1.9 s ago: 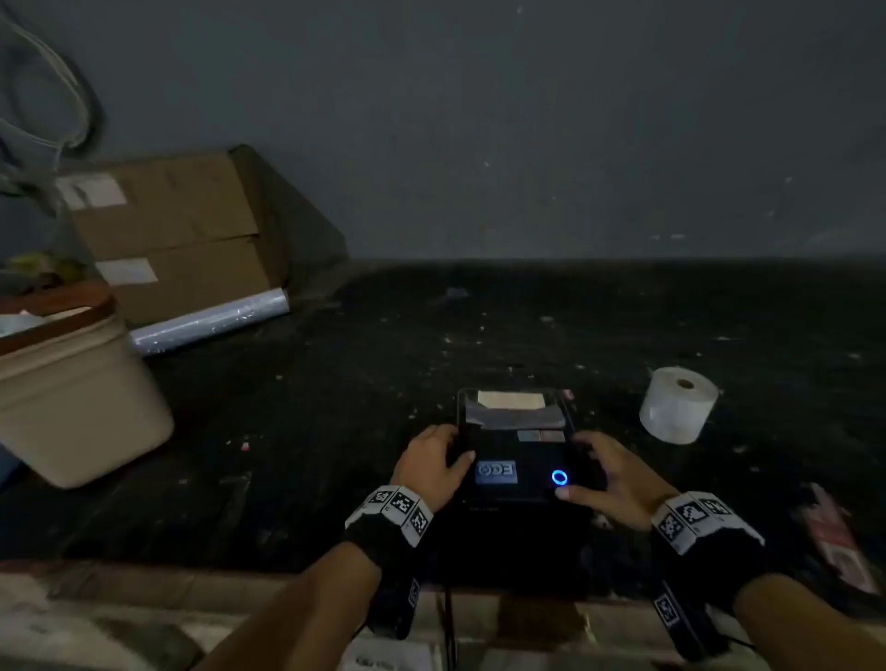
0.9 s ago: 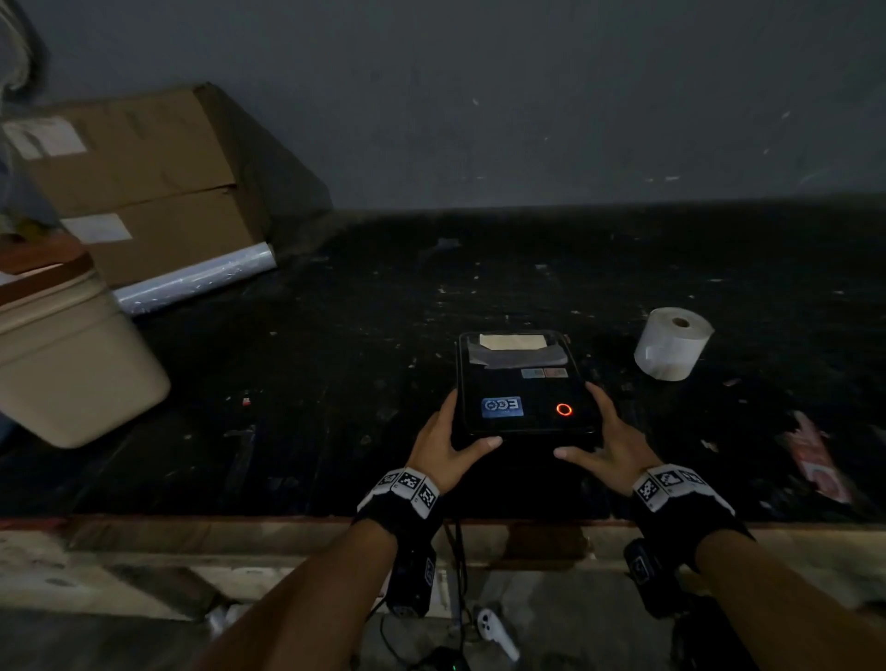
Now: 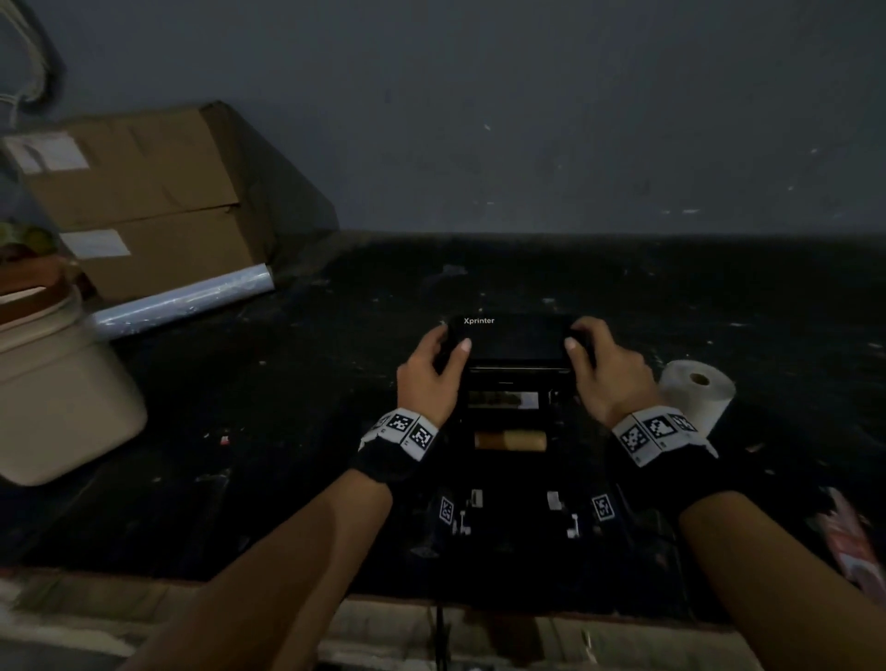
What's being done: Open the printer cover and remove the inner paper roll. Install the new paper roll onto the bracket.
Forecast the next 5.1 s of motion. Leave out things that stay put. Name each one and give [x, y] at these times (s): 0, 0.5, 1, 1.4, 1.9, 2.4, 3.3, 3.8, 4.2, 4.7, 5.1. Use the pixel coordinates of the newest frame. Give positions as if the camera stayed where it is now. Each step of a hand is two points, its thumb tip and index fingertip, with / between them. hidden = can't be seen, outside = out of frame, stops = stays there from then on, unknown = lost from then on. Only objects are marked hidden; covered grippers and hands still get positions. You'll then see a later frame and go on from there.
empty brown cardboard core: [509, 440] [509, 440] [511, 438] [516, 416] [639, 448] [768, 462] [749, 438] [722, 480] [715, 509] stops
black roll spindle with flange: hidden hidden [551, 437] [558, 411] [695, 450] [825, 475] [786, 443] [789, 468] [790, 491] hidden hidden
black spindle end disc: hidden hidden [471, 441] [475, 418] [583, 437] [678, 444] hidden hidden hidden hidden hidden
left hand: [466, 343]/[448, 327] [476, 341]/[462, 332] [472, 449]/[464, 441] [480, 416]/[470, 425] [589, 431]/[573, 457] [680, 442]/[666, 458] [707, 455]/[708, 419] [691, 489]/[678, 471] [686, 518]/[674, 496] [684, 446]/[653, 417] [694, 413]/[662, 386]
right hand: [571, 340]/[573, 327] [567, 321]/[570, 299] [539, 455]/[541, 431] [564, 413]/[551, 401] [705, 438]/[691, 435] [835, 464]/[817, 468] [792, 429]/[775, 432] [853, 454]/[830, 461] [821, 478]/[816, 493] [808, 433]/[810, 433] [704, 392]/[709, 361]

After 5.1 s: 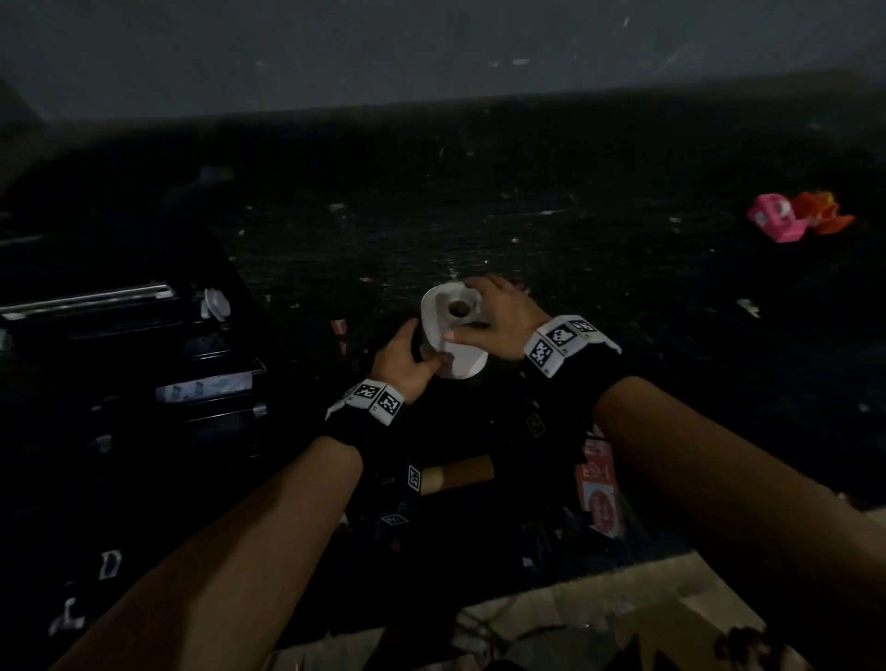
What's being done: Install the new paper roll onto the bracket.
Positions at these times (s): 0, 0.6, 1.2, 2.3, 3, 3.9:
white paper roll: [454, 329] [455, 335] [472, 343] [449, 368] [431, 379] [432, 378]
small white sticker scrap: hidden hidden hidden [485, 378] [516, 402] [524, 410]
left hand: [450, 355]/[426, 321] [447, 361]/[443, 320] [451, 322]/[441, 303] [445, 348]/[424, 321] [434, 361]/[408, 335] [441, 362]/[413, 330]
right hand: [444, 336]/[467, 284] [437, 350]/[473, 304] [506, 325]/[529, 335] [481, 343]/[478, 335] [513, 383]/[512, 381] [554, 410]/[561, 413]

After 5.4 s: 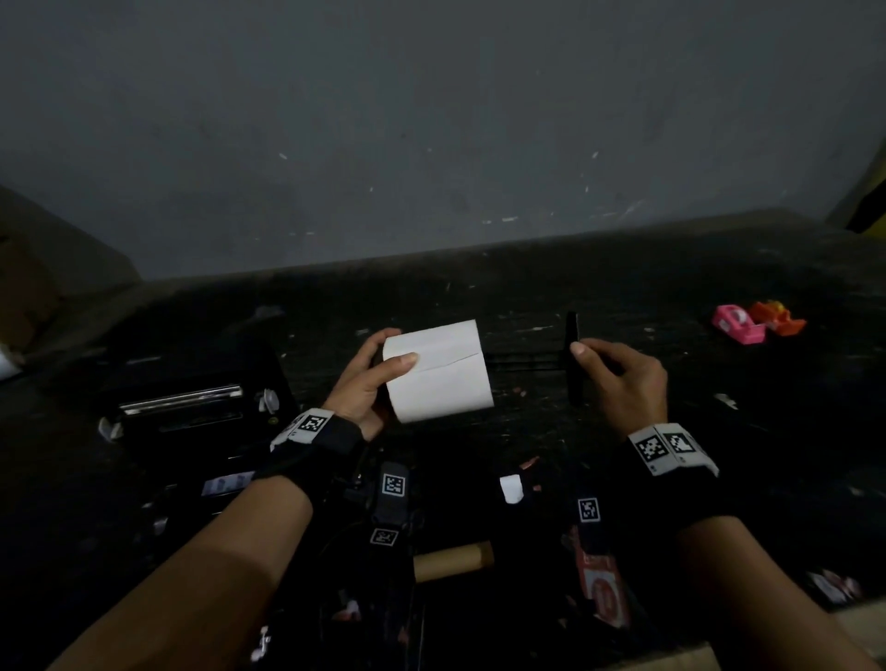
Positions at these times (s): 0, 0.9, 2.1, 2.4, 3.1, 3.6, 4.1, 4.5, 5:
white paper roll: [439, 371] [443, 396] [527, 482] [519, 484] [520, 492] [491, 450] [399, 421] [293, 462] [176, 506]
black roll spindle with flange: [543, 361] [498, 393] hidden hidden hidden [435, 446] hidden hidden hidden
black spindle end disc: hidden hidden [404, 541] [400, 561] [404, 544] [400, 428] [345, 409] [240, 448] [116, 495]
left hand: [419, 360]/[410, 336] [423, 390]/[413, 357] [404, 548]/[407, 517] [403, 581]/[406, 538] [407, 560]/[405, 536] [390, 436]/[394, 423] [328, 414]/[349, 390] [229, 464]/[251, 414] [95, 508]/[142, 460]
right hand: [578, 345]/[577, 337] [469, 352]/[464, 353] [544, 455]/[535, 451] [538, 459]/[530, 457] [538, 464]/[528, 458] [511, 427]/[503, 419] [422, 400]/[418, 379] [319, 436]/[319, 407] [179, 491]/[206, 441]

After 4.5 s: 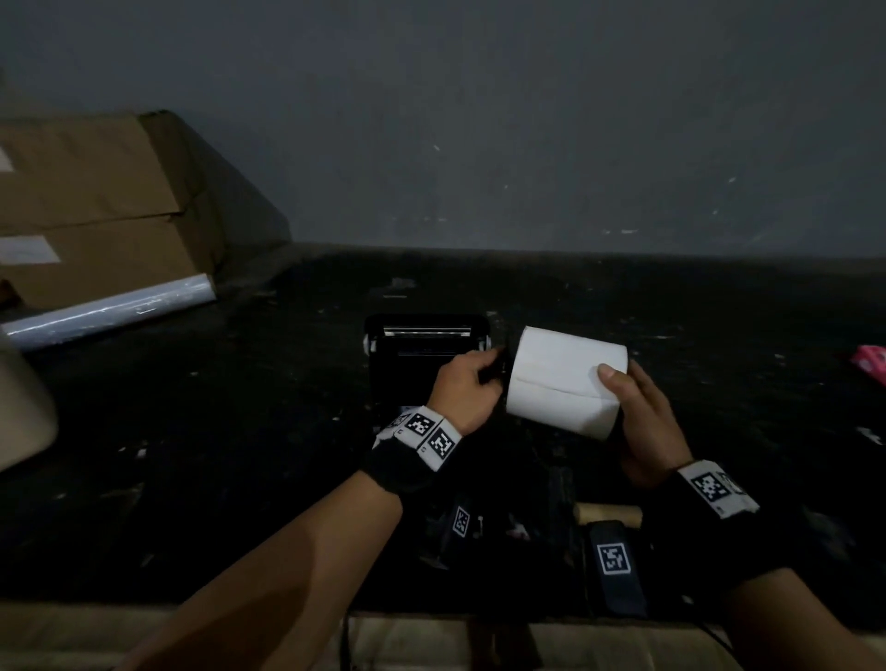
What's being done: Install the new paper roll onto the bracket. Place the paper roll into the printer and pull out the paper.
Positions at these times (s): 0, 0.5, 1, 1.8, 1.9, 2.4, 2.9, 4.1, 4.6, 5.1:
white paper roll: [566, 382] [484, 395] [419, 394] [419, 401] [416, 398] [416, 410] [423, 431] [427, 446] stops
black spindle end disc: [500, 369] [424, 383] [365, 388] [371, 404] [368, 402] [370, 411] [383, 430] hidden hidden hidden
left hand: [497, 379]/[507, 346] [417, 387]/[441, 362] [382, 357]/[397, 353] [393, 405]/[391, 374] [390, 405]/[387, 372] [390, 418]/[377, 376] [402, 443]/[385, 398] [402, 459]/[387, 461] [393, 481]/[390, 484] [396, 486]/[390, 485]
right hand: [598, 364]/[593, 344] [510, 381]/[512, 353] [440, 377]/[449, 344] [458, 379]/[455, 379] [458, 382]/[457, 376] [464, 412]/[463, 397] [458, 423]/[466, 420] [452, 466]/[462, 480] [453, 482]/[460, 489] [451, 485]/[460, 491]

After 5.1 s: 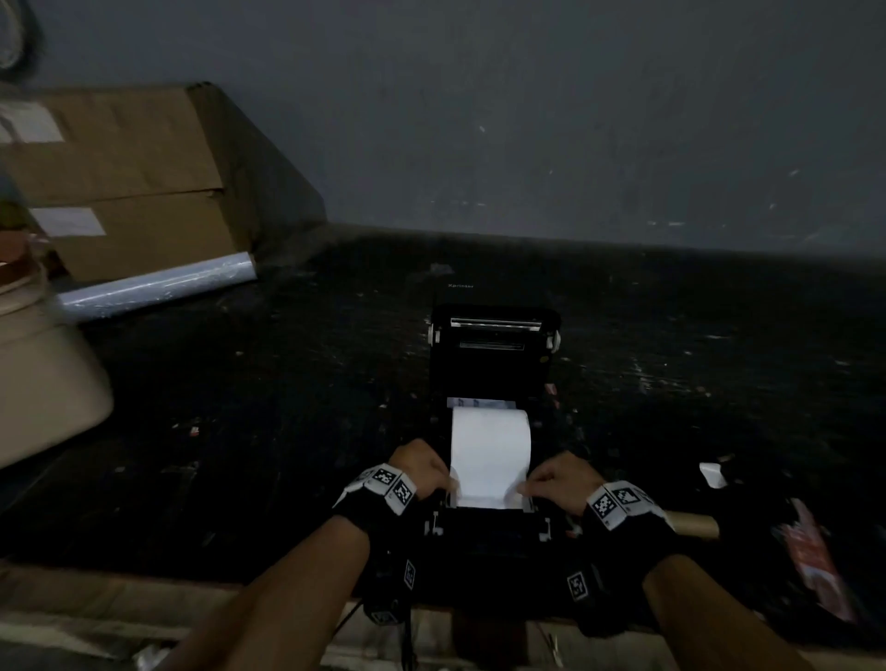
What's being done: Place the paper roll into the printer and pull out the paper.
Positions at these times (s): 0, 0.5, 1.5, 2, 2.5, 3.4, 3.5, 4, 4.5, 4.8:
left hand: [459, 481]/[451, 478] [458, 488]/[445, 479] [461, 479]/[443, 465] [466, 499]/[471, 491] [467, 517]/[470, 515] [456, 580]/[460, 563] [454, 590]/[460, 571] [450, 376]/[451, 362] [458, 273]/[439, 270] [464, 290]/[448, 282]
right hand: [516, 483]/[522, 489] [517, 485]/[522, 489] [485, 503]/[487, 490] [485, 507]/[488, 514] [501, 526]/[499, 526] [516, 588]/[517, 581] [514, 599]/[514, 592] [543, 442]/[542, 437] [543, 286]/[559, 271] [538, 291]/[546, 284]

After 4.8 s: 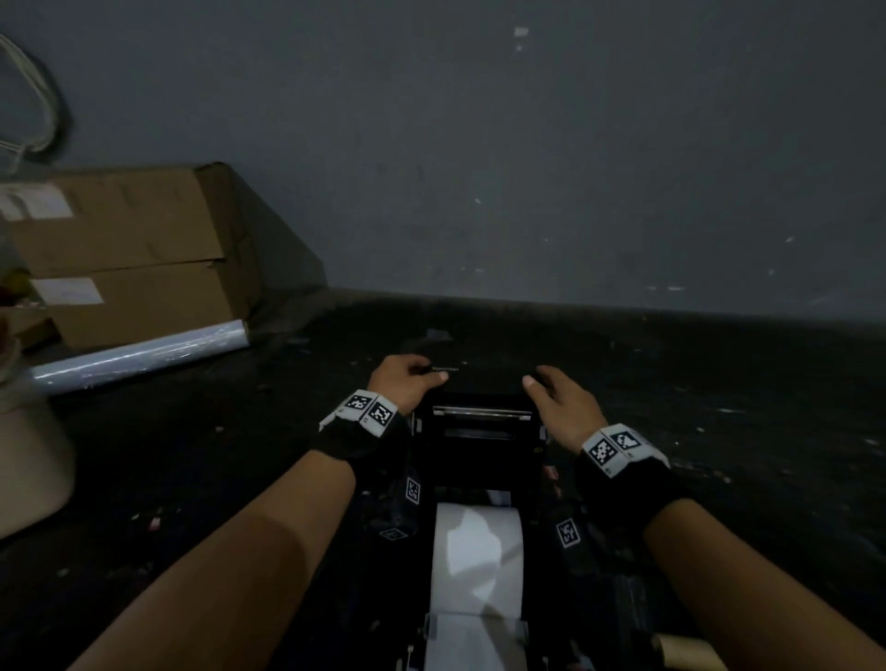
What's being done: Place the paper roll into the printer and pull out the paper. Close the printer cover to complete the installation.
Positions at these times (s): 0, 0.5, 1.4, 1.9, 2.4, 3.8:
black printer cover: [479, 416] [494, 487] [481, 571] [482, 571] [482, 570] [474, 576]
left hand: [448, 375]/[432, 363] [439, 503]/[425, 452] [448, 654]/[408, 530] [452, 650]/[413, 530] [452, 649]/[409, 531] [426, 634]/[397, 547]
right hand: [526, 377]/[536, 367] [536, 508]/[564, 461] [506, 662]/[550, 560] [512, 659]/[555, 563] [515, 653]/[558, 564] [513, 669]/[543, 596]

